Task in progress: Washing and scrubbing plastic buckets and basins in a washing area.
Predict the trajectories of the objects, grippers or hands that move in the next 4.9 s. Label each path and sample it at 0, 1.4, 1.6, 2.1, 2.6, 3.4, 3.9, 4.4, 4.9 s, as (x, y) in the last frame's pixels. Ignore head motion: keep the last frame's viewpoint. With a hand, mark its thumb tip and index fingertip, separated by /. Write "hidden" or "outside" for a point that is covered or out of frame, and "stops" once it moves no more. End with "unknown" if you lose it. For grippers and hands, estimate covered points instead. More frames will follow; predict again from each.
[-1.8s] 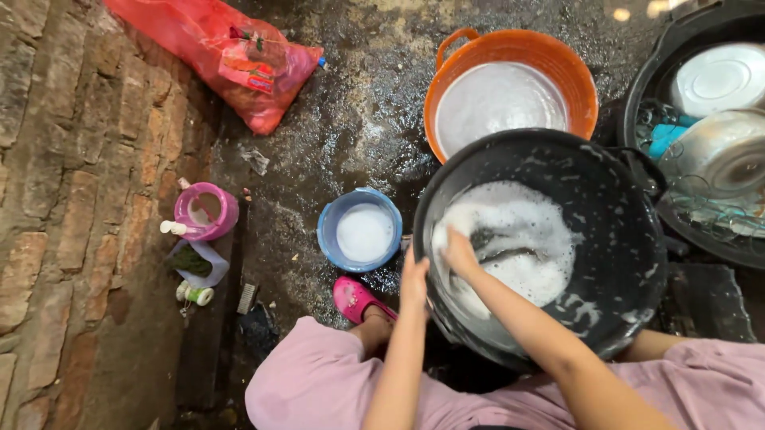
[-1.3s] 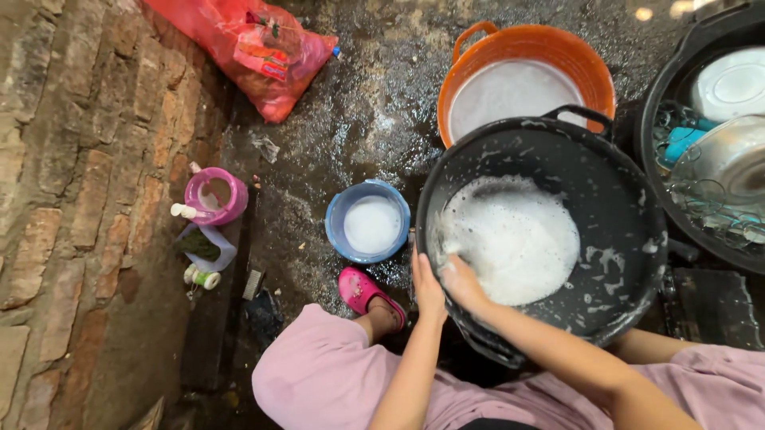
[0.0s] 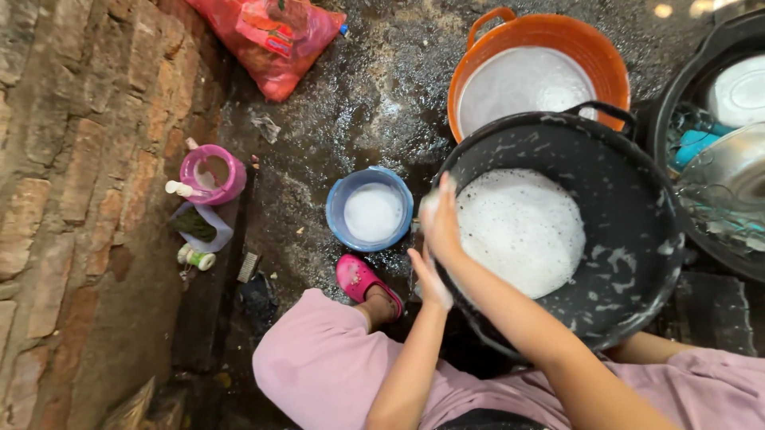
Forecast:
black plastic bucket with handles: (558, 236) (564, 233) (560, 229) (568, 240) (565, 250) (560, 241) stops
green scouring pad: (432, 213) (432, 212) (453, 274) (549, 202) (471, 276) (435, 222) (475, 290) (496, 231) (477, 218)
left hand: (408, 250)/(434, 228) (420, 261)/(438, 241) (419, 249)/(441, 232) (453, 261)/(442, 242) (435, 232)/(433, 215) (431, 250)/(437, 234) (454, 267)/(439, 237) stops
right hand: (427, 204)/(449, 173) (429, 207)/(448, 176) (449, 286)/(450, 249) (523, 199)/(554, 179) (466, 279)/(464, 266) (448, 204)/(444, 194) (474, 295)/(476, 280) (518, 192)/(518, 193) (487, 232)/(481, 213)

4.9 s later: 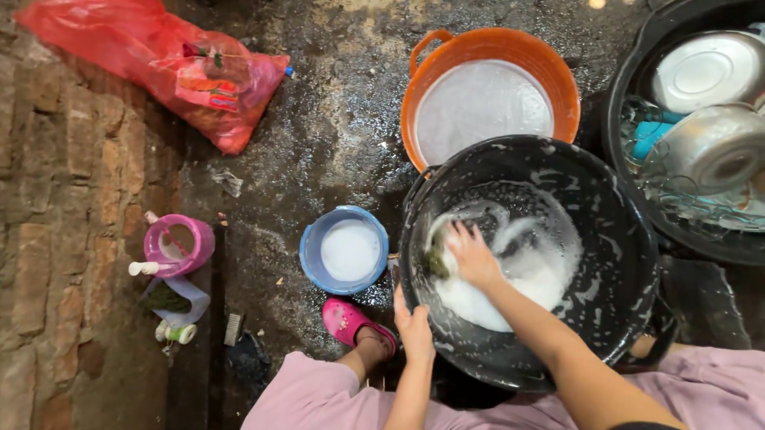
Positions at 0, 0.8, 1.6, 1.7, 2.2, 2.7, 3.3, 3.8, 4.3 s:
black plastic bucket with handles: (528, 263) (526, 266) (551, 284) (551, 284) (556, 273) (562, 279) (564, 279) (536, 278) (533, 269)
green scouring pad: (440, 253) (491, 209) (541, 291) (522, 316) (427, 300) (502, 226) (502, 226) (502, 226) (463, 234)
left hand: (426, 307)/(408, 277) (424, 305)/(406, 277) (441, 309)/(425, 282) (441, 310)/(425, 282) (424, 298)/(430, 284) (452, 306)/(440, 277) (444, 298)/(432, 271) (411, 271)/(401, 244) (413, 269)/(402, 242)
right hand: (458, 257)/(449, 238) (443, 291)/(446, 284) (525, 287)/(544, 284) (523, 315)/(517, 301) (421, 276)/(427, 275) (515, 154)/(523, 144) (573, 337)/(584, 335) (453, 346)/(451, 330) (456, 252)/(447, 231)

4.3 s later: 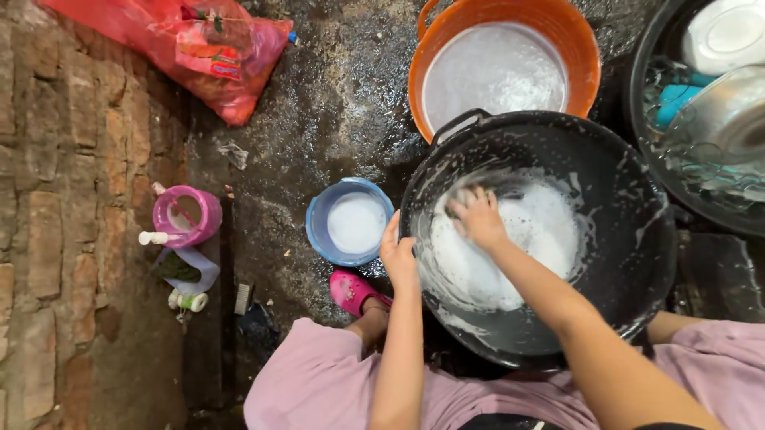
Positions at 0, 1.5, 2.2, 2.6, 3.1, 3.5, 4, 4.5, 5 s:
black plastic bucket with handles: (537, 240) (273, 288) (436, 146) (466, 201) (471, 215) (468, 215) (466, 220) (473, 215) (487, 204)
green scouring pad: (464, 201) outside (518, 296) (574, 290) (482, 288) (530, 169) (543, 146) (404, 187) (467, 282)
left hand: (412, 240)/(401, 212) (244, 194)/(223, 173) (361, 255)/(392, 236) (371, 258)/(382, 249) (369, 255)/(380, 258) (376, 254)/(385, 256) (382, 258)/(387, 257) (384, 260)/(389, 258) (372, 240)/(381, 243)
right hand: (458, 224)/(449, 202) (341, 284)/(317, 248) (529, 204)/(526, 215) (574, 232)/(566, 229) (464, 272)/(459, 246) (503, 169)/(499, 143) (509, 139)/(506, 126) (404, 191)/(401, 172) (477, 269)/(461, 245)

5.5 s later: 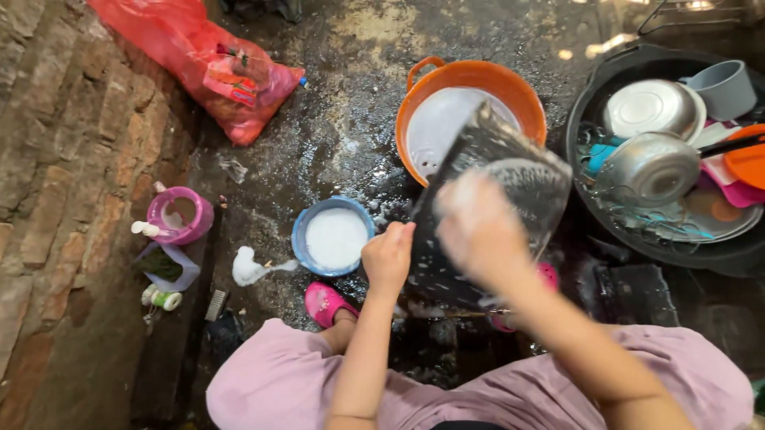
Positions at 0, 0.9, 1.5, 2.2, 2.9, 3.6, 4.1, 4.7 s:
black plastic bucket with handles: (484, 209) (481, 236) (487, 250) (474, 255) (469, 238) (460, 237) (459, 248) (464, 245)
green scouring pad: (460, 201) (512, 164) (535, 176) (534, 177) (544, 203) (520, 239) (483, 199) (554, 174)
left hand: (411, 225)/(404, 238) (424, 255)/(408, 262) (408, 251)/(391, 254) (423, 223)/(401, 233) (416, 203)/(396, 215) (407, 209)/(391, 215) (407, 215)/(389, 223) (369, 235)/(359, 234)
right hand: (445, 222)/(450, 193) (512, 173)/(509, 135) (524, 185)/(525, 162) (534, 167)/(545, 147) (548, 194)/(548, 183) (526, 232)/(532, 215) (483, 197)/(514, 146) (555, 167)/(547, 159)

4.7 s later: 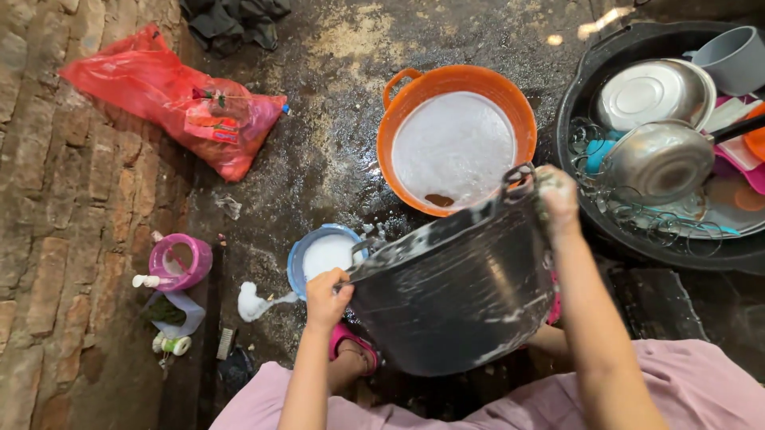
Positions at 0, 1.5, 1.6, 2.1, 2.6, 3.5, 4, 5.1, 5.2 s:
black plastic bucket with handles: (454, 284) (460, 255) (459, 255) (457, 245) (456, 248) (473, 263) (453, 273) (493, 281) (489, 278)
green scouring pad: (541, 197) (537, 211) (538, 208) (499, 263) (501, 267) (477, 223) (544, 192) (546, 183) (535, 180)
left hand: (355, 284)/(345, 284) (380, 270)/(369, 274) (377, 267)/(363, 276) (374, 261)/(365, 269) (373, 252)/(362, 250) (393, 255)/(381, 250) (331, 275)/(340, 275) (413, 298)/(401, 302) (413, 286)/(398, 294)
right hand: (542, 190)/(533, 180) (543, 203)/(531, 198) (544, 195)/(537, 201) (512, 270)/(496, 255) (503, 266)/(497, 258) (435, 261)/(396, 245) (539, 180)/(533, 183) (546, 180)/(557, 150) (537, 181)/(539, 168)

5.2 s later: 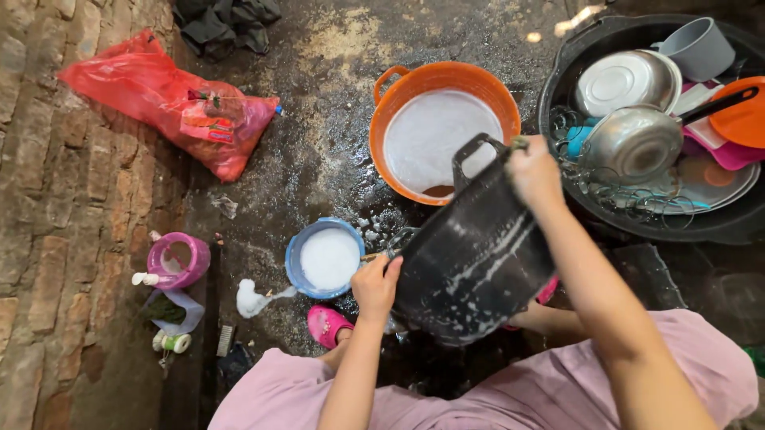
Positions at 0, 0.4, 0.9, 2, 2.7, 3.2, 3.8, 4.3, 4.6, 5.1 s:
black plastic bucket with handles: (476, 248) (472, 231) (452, 234) (455, 229) (433, 268) (496, 240) (466, 245) (460, 227) (455, 233) (443, 248)
green scouring pad: (516, 153) (439, 282) (483, 200) (416, 233) (510, 178) (431, 229) (518, 164) (443, 265) (536, 203) (467, 233)
left hand: (403, 260)/(389, 269) (387, 244)/(377, 251) (376, 236)/(366, 242) (365, 247)/(356, 255) (312, 272)/(320, 284) (370, 266)/(394, 269) (381, 259)/(372, 264) (380, 235)/(371, 243) (365, 242)/(354, 254) (361, 248)/(351, 256)
right hand: (517, 153)/(519, 141) (448, 297)/(432, 275) (490, 213)/(483, 190) (414, 231)/(419, 224) (512, 162)/(499, 170) (436, 241)/(442, 227) (520, 153)/(518, 149) (458, 272)/(449, 267) (542, 192)/(534, 186) (477, 247)/(470, 218)

